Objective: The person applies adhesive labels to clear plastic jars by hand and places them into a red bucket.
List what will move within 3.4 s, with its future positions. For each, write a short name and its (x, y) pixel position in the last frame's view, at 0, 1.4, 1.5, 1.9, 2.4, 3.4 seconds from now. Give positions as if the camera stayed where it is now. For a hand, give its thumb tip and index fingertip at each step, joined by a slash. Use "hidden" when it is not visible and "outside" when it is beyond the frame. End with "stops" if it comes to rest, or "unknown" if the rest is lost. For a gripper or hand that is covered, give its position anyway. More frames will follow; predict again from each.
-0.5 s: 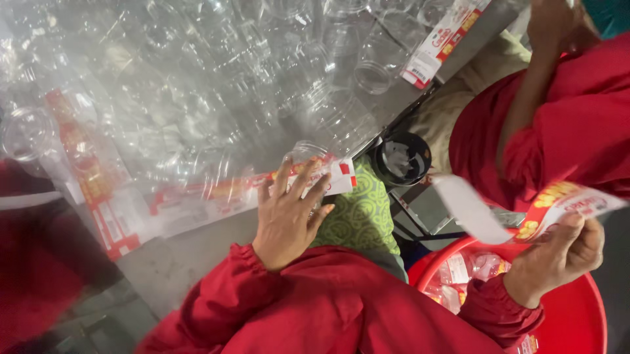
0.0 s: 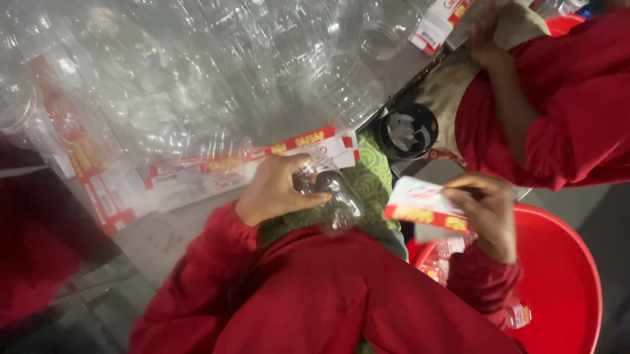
clear plastic jar: (330, 191) (340, 160) (337, 162) (346, 176) (357, 183) (486, 255)
red and white Crackers label: (428, 206) (347, 172) (344, 172) (352, 178) (367, 179) (487, 253)
left hand: (327, 199)/(309, 180) (325, 170)/(315, 158) (325, 171)/(312, 167) (338, 198)/(328, 156) (351, 205)/(332, 161) (303, 173)/(303, 167)
right hand: (446, 192)/(446, 188) (358, 228)/(353, 221) (351, 222)/(347, 218) (355, 218)/(354, 210) (360, 197)/(388, 168) (366, 185)/(366, 165)

